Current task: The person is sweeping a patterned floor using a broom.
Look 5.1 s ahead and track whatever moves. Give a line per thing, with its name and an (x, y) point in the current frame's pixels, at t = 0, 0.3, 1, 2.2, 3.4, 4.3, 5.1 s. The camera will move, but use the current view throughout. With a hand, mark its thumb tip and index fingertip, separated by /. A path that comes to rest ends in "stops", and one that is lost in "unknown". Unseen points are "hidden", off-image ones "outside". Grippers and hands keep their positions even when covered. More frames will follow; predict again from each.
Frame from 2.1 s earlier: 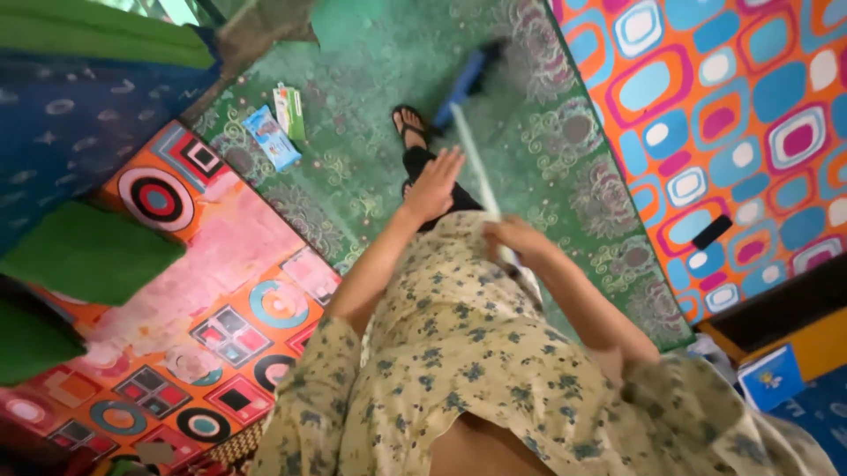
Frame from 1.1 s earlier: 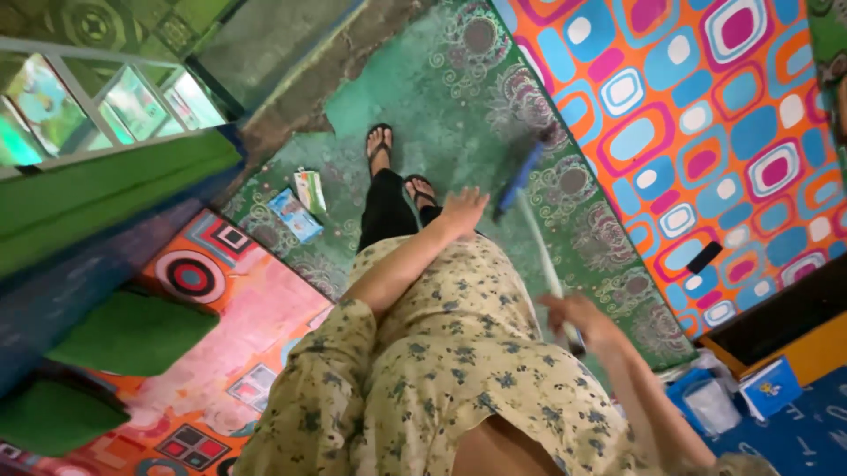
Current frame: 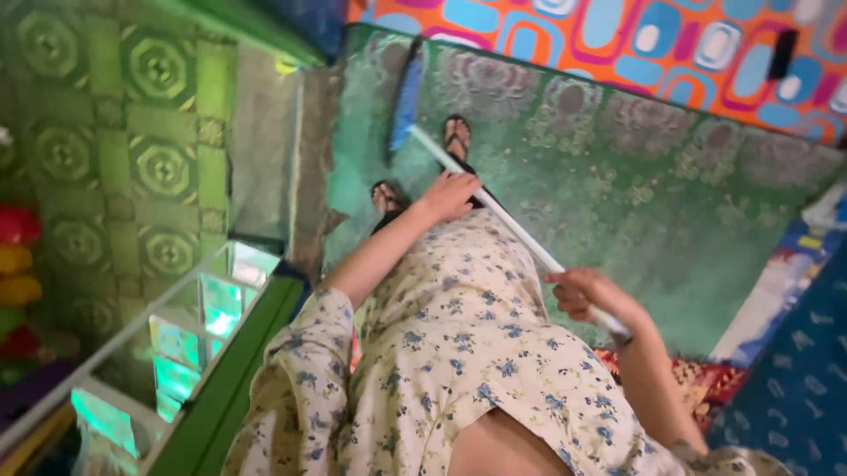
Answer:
broom with blue head and white handle: (503, 216) (622, 187) (528, 3) outside (691, 30) (673, 73) (548, 1)
left hand: (470, 204)/(479, 185) (545, 172)/(569, 146) (515, 62)/(530, 16) outside outside (591, 93)/(613, 51) (548, 73)/(552, 12)
right hand: (557, 277)/(544, 284) (615, 257)/(620, 282) (530, 80)/(531, 95) (495, 5)/(500, 7) (666, 102)/(661, 116) (672, 151)/(667, 155) (580, 76)/(577, 83)

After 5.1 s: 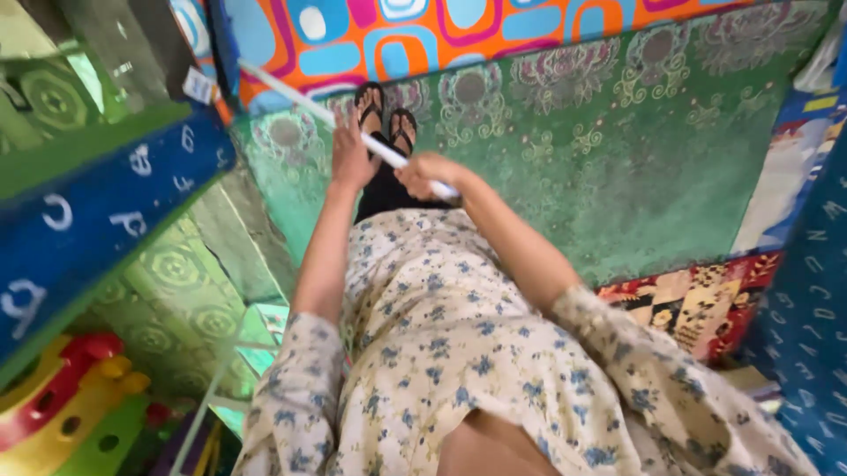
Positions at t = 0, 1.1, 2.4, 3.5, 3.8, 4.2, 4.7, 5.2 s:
broom with blue head and white handle: (333, 122) outside outside outside outside outside outside outside
left hand: (383, 158)/(355, 106) (362, 74)/(343, 14) outside outside outside outside outside outside
right hand: (399, 172)/(402, 176) (448, 79)/(453, 78) outside outside outside outside outside outside

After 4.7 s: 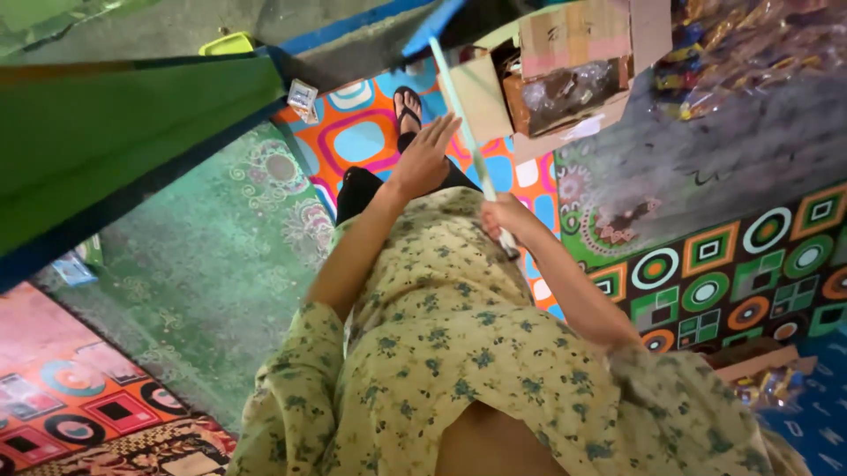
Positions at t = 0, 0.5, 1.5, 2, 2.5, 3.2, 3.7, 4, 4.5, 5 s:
broom with blue head and white handle: (467, 132) (431, 40) (366, 20) outside outside outside outside outside outside outside
left hand: (441, 159)/(456, 119) (395, 128)/(391, 86) (340, 70)/(320, 22) (316, 46)/(285, 14) (347, 33)/outside (302, 11)/outside outside outside outside outside
right hand: (481, 210)/(488, 214) (454, 114)/(460, 117) (398, 81)/(402, 79) (321, 50)/(325, 56) (392, 53)/(402, 62) (302, 35)/(311, 35) outside outside outside outside

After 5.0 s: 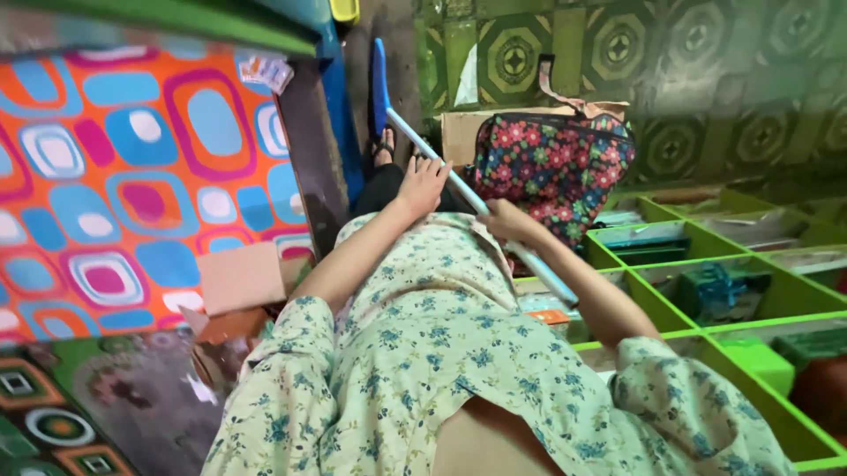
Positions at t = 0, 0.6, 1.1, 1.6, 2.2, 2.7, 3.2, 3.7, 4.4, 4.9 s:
broom with blue head and white handle: (466, 190) (477, 177) (501, 147) (472, 154) (458, 25) (445, 20) (461, 42) (468, 52) (469, 47) (502, 46)
left hand: (436, 192)/(450, 160) (424, 192)/(427, 155) (424, 185)/(421, 144) (436, 171)/(438, 133) (431, 145)/(437, 101) (392, 119)/(394, 71) (401, 99)/(406, 47) (421, 91)/(426, 39) (437, 84)/(440, 26) (446, 74)/(447, 19)
right hand: (477, 214)/(481, 216) (485, 196)/(486, 195) (506, 173)/(505, 172) (484, 173)/(481, 172) (454, 33)/(448, 29) (445, 53)/(444, 32) (463, 81)/(463, 72) (474, 87)/(475, 78) (474, 84)/(471, 71) (505, 82)/(504, 74)

